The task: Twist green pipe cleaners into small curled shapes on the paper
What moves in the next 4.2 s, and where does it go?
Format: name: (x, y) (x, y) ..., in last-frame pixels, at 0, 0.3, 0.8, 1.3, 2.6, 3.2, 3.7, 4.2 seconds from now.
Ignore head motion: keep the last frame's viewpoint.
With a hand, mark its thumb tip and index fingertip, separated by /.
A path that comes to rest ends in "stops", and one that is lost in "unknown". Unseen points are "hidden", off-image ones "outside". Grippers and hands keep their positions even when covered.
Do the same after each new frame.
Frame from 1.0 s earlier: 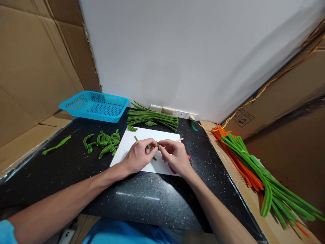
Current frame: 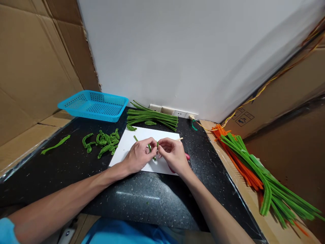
left hand: (157, 149)/(155, 151) (156, 149)/(155, 151) (156, 150)/(156, 152) (157, 147)/(155, 150) (156, 144)/(159, 143) (156, 145)/(157, 144) (155, 149)/(159, 148) (156, 147)/(157, 148)

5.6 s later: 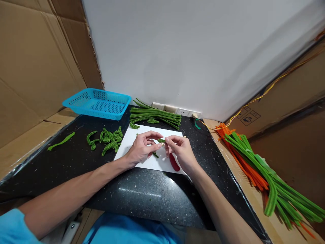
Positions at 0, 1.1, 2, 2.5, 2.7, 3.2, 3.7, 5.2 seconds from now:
small curled green pipe cleaner: (161, 141) (161, 141) (163, 140) (161, 140) hidden hidden hidden (134, 127)
left hand: (165, 145)/(163, 139) (161, 137)/(161, 132) (164, 139)/(163, 137) (162, 138)/(160, 144) (163, 140)/(159, 145) (163, 145)/(158, 150) (139, 121)/(135, 131) (131, 123)/(131, 124)
right hand: (164, 138)/(165, 146) (163, 140)/(163, 146) (165, 137)/(166, 146) (166, 135)/(166, 145) (161, 142)/(163, 148) (163, 144)/(164, 150) stops

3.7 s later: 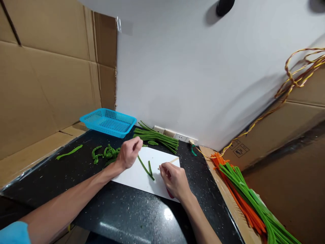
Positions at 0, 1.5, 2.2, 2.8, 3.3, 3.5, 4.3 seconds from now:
long green pipe cleaner: hidden hidden hidden (180, 171) (173, 166) (171, 168) (159, 156)
left hand: (142, 142)/(137, 150) (132, 142)/(132, 142) (137, 136)/(139, 136) (153, 171)/(159, 174) (153, 153)/(154, 153) (153, 155)/(153, 153) (146, 144)/(145, 136)
right hand: (161, 167)/(161, 174) (162, 168)/(161, 172) (173, 160)/(178, 146) (186, 159)/(183, 156) (176, 164)/(175, 167) (172, 164)/(174, 165) (157, 171)/(159, 174)

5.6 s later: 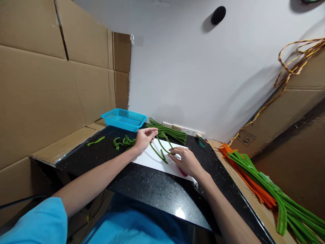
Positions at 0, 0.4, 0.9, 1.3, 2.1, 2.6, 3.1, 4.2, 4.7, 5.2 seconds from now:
left hand: (159, 131)/(158, 130) (160, 134)/(158, 129) (161, 134)/(159, 130) (161, 134)/(160, 130) (160, 132)/(158, 133) (157, 133)/(154, 136) (156, 135)/(154, 137) stops
right hand: (169, 155)/(168, 156) (167, 156)/(168, 158) (168, 156)/(170, 160) (169, 156)/(172, 161) (168, 156)/(172, 161) (172, 150)/(170, 152) (174, 148)/(173, 152) (178, 147)/(175, 149) (180, 145)/(178, 146) (180, 147)/(178, 147)

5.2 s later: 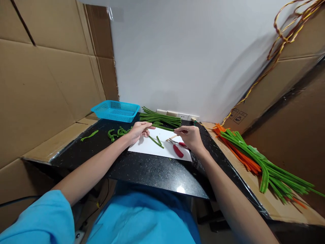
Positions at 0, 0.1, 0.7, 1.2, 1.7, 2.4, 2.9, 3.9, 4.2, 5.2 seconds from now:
long green pipe cleaner: (164, 128) (164, 128) (163, 130) (164, 128) (166, 134) (156, 142) (155, 144) (155, 148) (155, 149) (154, 151)
left hand: (152, 124)/(152, 126) (152, 123)/(152, 125) (151, 127)/(151, 128) (153, 123)/(150, 127) (162, 136)/(165, 135) (168, 137)/(164, 142) (166, 137)/(164, 142) (167, 137)/(164, 142) (167, 138)/(165, 143) (168, 141)/(164, 145)
right hand: (175, 131)/(173, 131) (175, 132)/(173, 132) (176, 132)/(174, 135) (175, 130)/(174, 132) (171, 130)/(171, 133) (168, 136)/(167, 133) (168, 136)/(166, 135) (167, 137)/(166, 137) (167, 137)/(165, 136) (167, 140)/(166, 140)

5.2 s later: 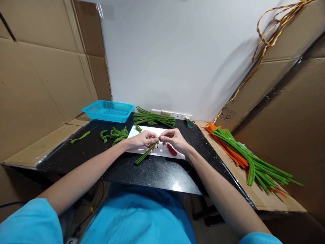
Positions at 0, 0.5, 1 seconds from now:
long green pipe cleaner: (148, 151) (147, 151) (157, 140)
right hand: (160, 139)/(160, 139) (161, 141)/(161, 140) (167, 130)/(167, 130)

